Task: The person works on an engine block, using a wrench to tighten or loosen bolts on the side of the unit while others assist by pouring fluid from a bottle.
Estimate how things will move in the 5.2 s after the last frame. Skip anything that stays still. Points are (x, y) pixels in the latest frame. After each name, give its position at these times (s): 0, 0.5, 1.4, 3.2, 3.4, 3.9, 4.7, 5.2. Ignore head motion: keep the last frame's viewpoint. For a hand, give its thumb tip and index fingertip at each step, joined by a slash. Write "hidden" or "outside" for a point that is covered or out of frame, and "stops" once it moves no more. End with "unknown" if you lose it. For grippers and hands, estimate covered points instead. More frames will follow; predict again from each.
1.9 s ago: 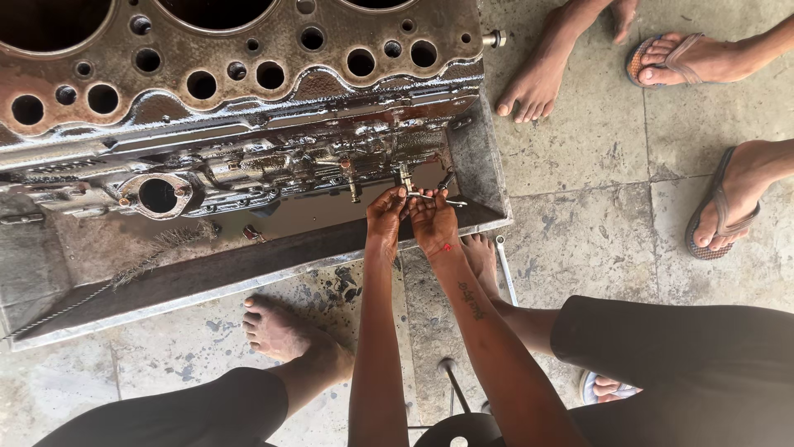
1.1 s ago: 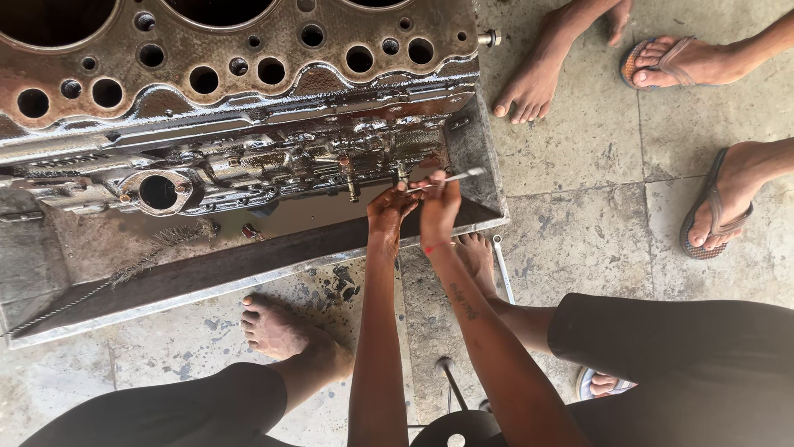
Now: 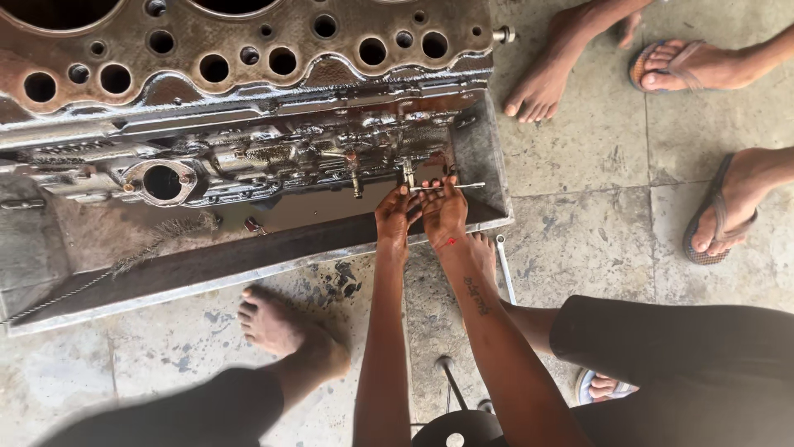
silver open-ended wrench: (447, 187) (453, 185) (380, 189) (394, 190) (455, 174) (456, 184) (428, 185) (454, 197)
right hand: (451, 179)/(445, 181) (454, 177)/(447, 180) (401, 206)/(391, 193) (393, 200)/(392, 189) (438, 173)/(434, 170) (461, 170)/(453, 177) (416, 191)/(408, 187) (461, 189)/(454, 190)

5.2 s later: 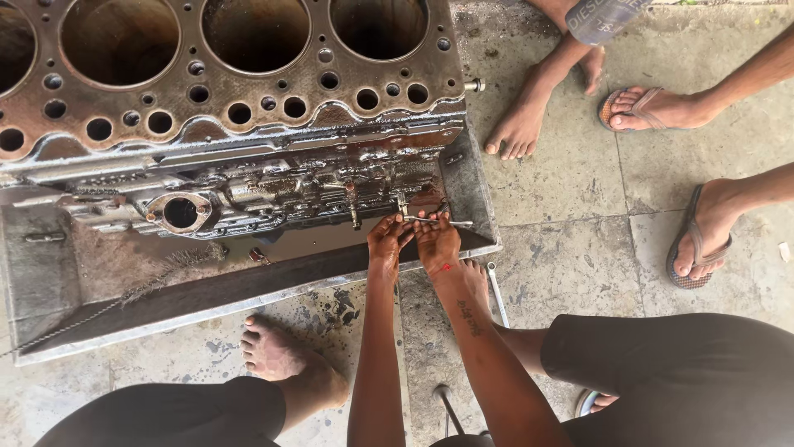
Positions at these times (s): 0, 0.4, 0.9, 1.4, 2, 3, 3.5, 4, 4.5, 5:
silver open-ended wrench: (438, 221) (437, 219) (369, 226) (448, 219) (430, 225) (427, 224) (425, 204) (383, 207) (441, 217) (433, 222)
left hand: (400, 217)/(403, 216) (397, 217)/(402, 216) (377, 223)/(390, 218) (399, 219)/(399, 214) (399, 220)/(399, 215) (399, 221)/(399, 215) (391, 220)/(393, 219) (374, 222)/(391, 213) (400, 220)/(401, 215) (400, 220)/(401, 216)
right hand: (444, 214)/(438, 214) (441, 209)/(436, 210) (370, 235)/(368, 224) (457, 210)/(450, 212) (435, 220)/(432, 221) (432, 216)/(426, 220) (423, 202)/(420, 205) (375, 229)/(369, 222) (449, 207)/(441, 212) (437, 214)/(431, 218)

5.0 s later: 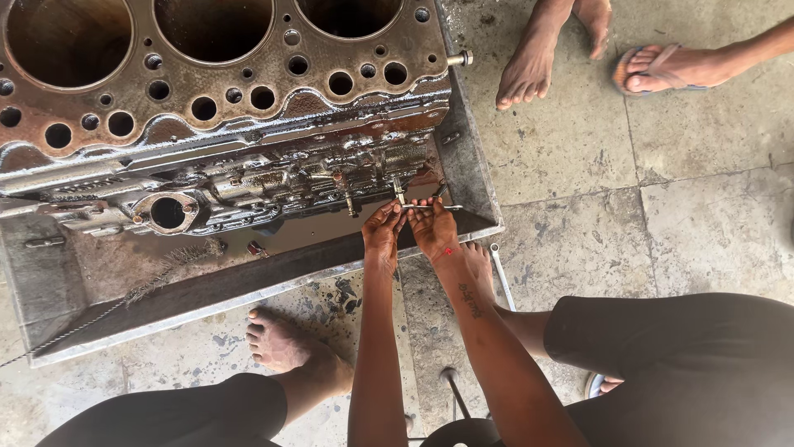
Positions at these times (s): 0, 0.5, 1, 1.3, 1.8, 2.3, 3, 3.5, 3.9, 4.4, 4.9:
silver open-ended wrench: (433, 207) (438, 197) (393, 202) (446, 193) (434, 202) (438, 202) (437, 202) (435, 196) (412, 197) (537, 294) (507, 297)
left hand: (398, 207)/(399, 202) (398, 207)/(397, 203) (369, 214)/(378, 200) (394, 204)/(398, 199) (396, 203)/(399, 199) (391, 202)/(399, 200) (394, 204)/(400, 201) (389, 204)/(398, 203) (401, 197)/(394, 187) (407, 190)/(398, 185) (408, 194)/(397, 194)
right hand: (438, 199)/(431, 203) (440, 188)/(429, 195) (382, 205)/(381, 204) (452, 183)/(444, 188) (439, 192)/(432, 197) (442, 194)/(430, 198) (438, 192)/(433, 196) (434, 188)/(424, 194) (410, 198)/(407, 191) (527, 245)/(526, 257) (538, 255)/(526, 274)

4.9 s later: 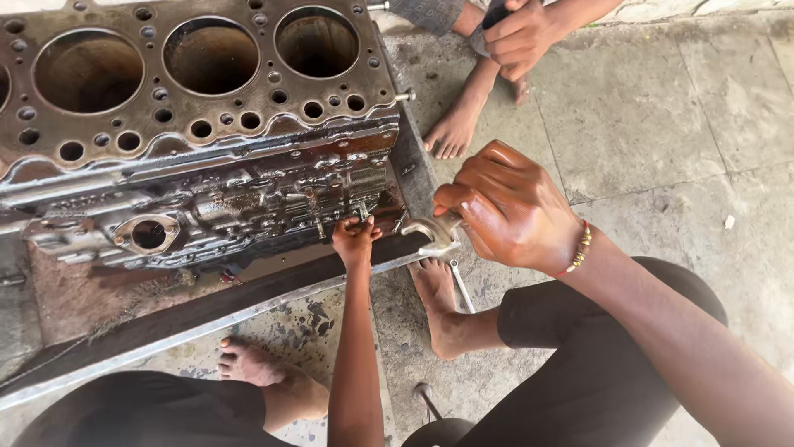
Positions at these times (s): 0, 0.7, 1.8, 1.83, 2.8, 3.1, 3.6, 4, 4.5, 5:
silver open-ended wrench: (447, 226) (465, 220) (412, 175) (403, 181) (390, 225) (389, 226) (391, 224) (432, 209) (423, 215) (364, 222)
left hand: (371, 217)/(361, 219) (378, 219)/(374, 222) (370, 218)/(376, 222) (369, 218)/(376, 221) (374, 232)/(366, 226) (378, 236)/(378, 229) (383, 240)/(384, 234) (382, 230)/(378, 224) (344, 232)/(345, 233) (320, 236)/(320, 232)
right hand: (465, 198)/(455, 201) (471, 198)/(467, 194) (418, 198)/(416, 193) (406, 200)/(410, 200) (364, 215)/(368, 214) (364, 208)/(373, 209) (366, 215)/(368, 215) (406, 208)/(411, 206) (409, 205)/(423, 203) (364, 204)/(365, 207)

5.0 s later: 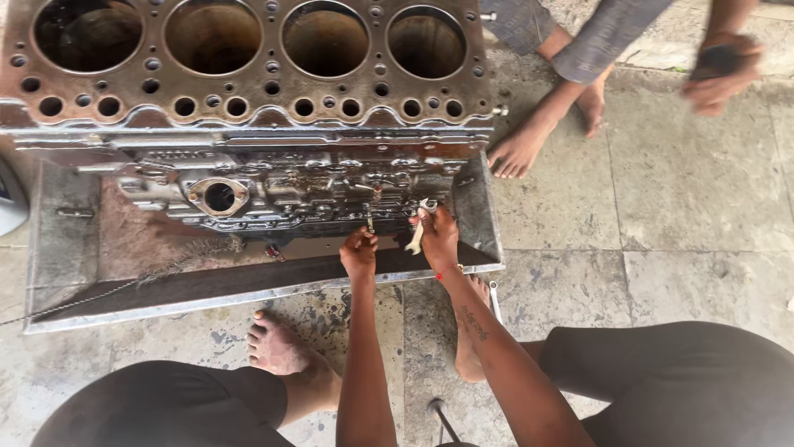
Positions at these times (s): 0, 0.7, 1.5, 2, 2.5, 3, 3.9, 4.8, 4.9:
silver open-ended wrench: (421, 227) (402, 232) (409, 236) (399, 223) (398, 218) (397, 219) (398, 218) (403, 231) (402, 229)
right hand: (425, 210)/(424, 213) (421, 218)/(415, 219) (416, 233)/(422, 229) (403, 220)/(407, 215) (401, 218)/(404, 212) (401, 220)/(403, 214) (403, 218)/(406, 211) (406, 233)/(411, 231) (404, 229)/(409, 228)

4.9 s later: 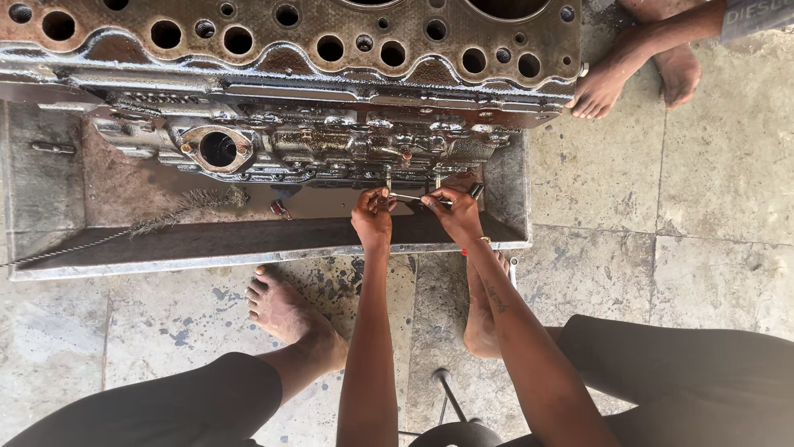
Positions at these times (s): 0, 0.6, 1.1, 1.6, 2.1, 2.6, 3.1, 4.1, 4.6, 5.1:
silver open-ended wrench: (419, 200) (419, 197) (415, 197) (417, 210) (404, 195) (404, 193) (431, 212) (414, 187) (352, 203) (338, 191)
left hand: (386, 191)/(385, 192) (384, 192)/(384, 193) (386, 195)/(387, 197) (392, 195)/(403, 195) (383, 189)/(399, 187) (389, 189)/(405, 185) (394, 190)/(399, 188) (393, 187)/(397, 185) (383, 192)/(389, 185) (382, 196)/(387, 186)
right hand: (422, 201)/(426, 199) (421, 198)/(429, 199) (417, 199)/(430, 200) (428, 212)/(439, 218) (415, 195)/(409, 194) (419, 199)/(422, 200) (440, 212)/(443, 213) (425, 182)/(427, 184) (351, 212)/(344, 205) (334, 197)/(329, 188)

